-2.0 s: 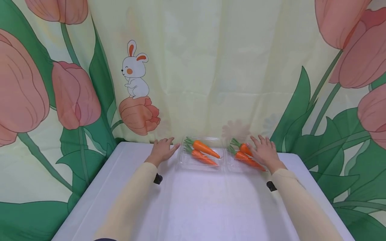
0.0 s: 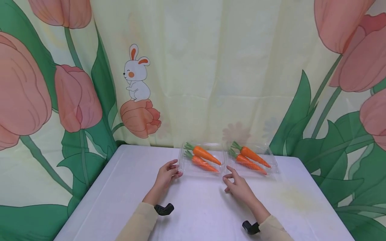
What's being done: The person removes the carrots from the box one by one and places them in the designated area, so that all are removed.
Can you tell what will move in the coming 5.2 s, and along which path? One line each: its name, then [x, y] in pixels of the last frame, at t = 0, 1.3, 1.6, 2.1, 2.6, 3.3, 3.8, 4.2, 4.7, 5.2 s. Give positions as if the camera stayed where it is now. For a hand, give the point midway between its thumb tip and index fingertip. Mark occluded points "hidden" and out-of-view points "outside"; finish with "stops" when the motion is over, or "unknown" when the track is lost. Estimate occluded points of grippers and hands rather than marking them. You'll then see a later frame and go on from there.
clear plastic clamshell box: [203, 160] [206, 177] [207, 178] [207, 179] stops
orange carrot with thin root tip: [205, 155] [209, 171] stops
orange carrot: [203, 163] [208, 181] [209, 182] [210, 184] stops
left hand: [180, 166] [180, 183] [182, 184] [183, 186] [182, 187] [181, 188] [182, 189] [183, 190] [181, 190] [178, 174]
right hand: [228, 174] [234, 191] [236, 189] [237, 193] [236, 195] stops

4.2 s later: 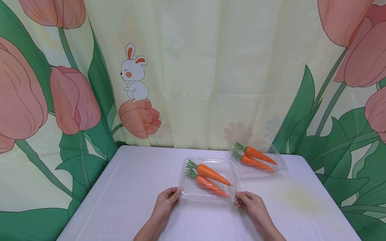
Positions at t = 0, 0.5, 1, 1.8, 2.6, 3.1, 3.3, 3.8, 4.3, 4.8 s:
orange carrot with thin root tip: [211, 173] [211, 175] [210, 175] [212, 183] stops
orange carrot: [210, 185] [210, 186] [210, 188] [211, 197] stops
left hand: [183, 192] [182, 191] [178, 175] [183, 172] [183, 176] [183, 176] [183, 177] [184, 179] stops
right hand: [238, 196] [239, 197] [238, 198] [238, 199] [242, 190] [244, 181] [246, 175] [253, 162] [249, 154] [244, 152]

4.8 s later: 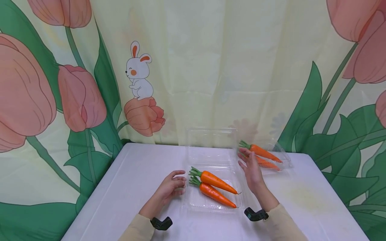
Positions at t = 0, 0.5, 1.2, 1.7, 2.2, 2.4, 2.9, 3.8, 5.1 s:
right hand: [249, 150] [243, 150] [238, 154] [241, 153] [238, 154] [234, 157] [222, 168] [213, 183] [214, 180]

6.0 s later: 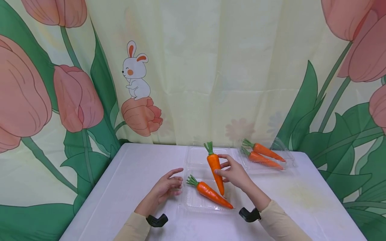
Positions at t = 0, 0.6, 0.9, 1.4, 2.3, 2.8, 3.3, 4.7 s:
orange carrot with thin root tip: [216, 171] [224, 171] [230, 174] [238, 181] [250, 192] [251, 202] stops
right hand: [219, 165] [226, 164] [233, 166] [241, 172] [253, 183] [254, 192] [253, 193] [254, 184]

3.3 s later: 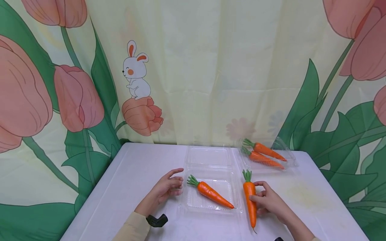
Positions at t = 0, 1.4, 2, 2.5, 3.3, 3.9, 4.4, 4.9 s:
right hand: [254, 193] [255, 184] [252, 180] [245, 178] [222, 180] [212, 189] [208, 193] [210, 192]

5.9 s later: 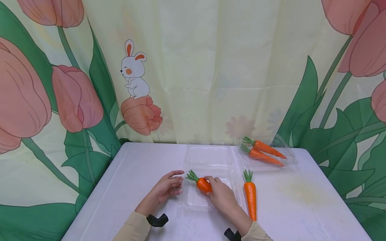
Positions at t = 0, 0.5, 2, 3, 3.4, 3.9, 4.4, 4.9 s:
orange carrot: [209, 189] [210, 186] [225, 181] [256, 197] [268, 204] [267, 204] [265, 204] [262, 203]
right hand: [208, 188] [208, 183] [228, 173] [259, 185] [271, 193] [271, 195] [270, 193] [276, 187]

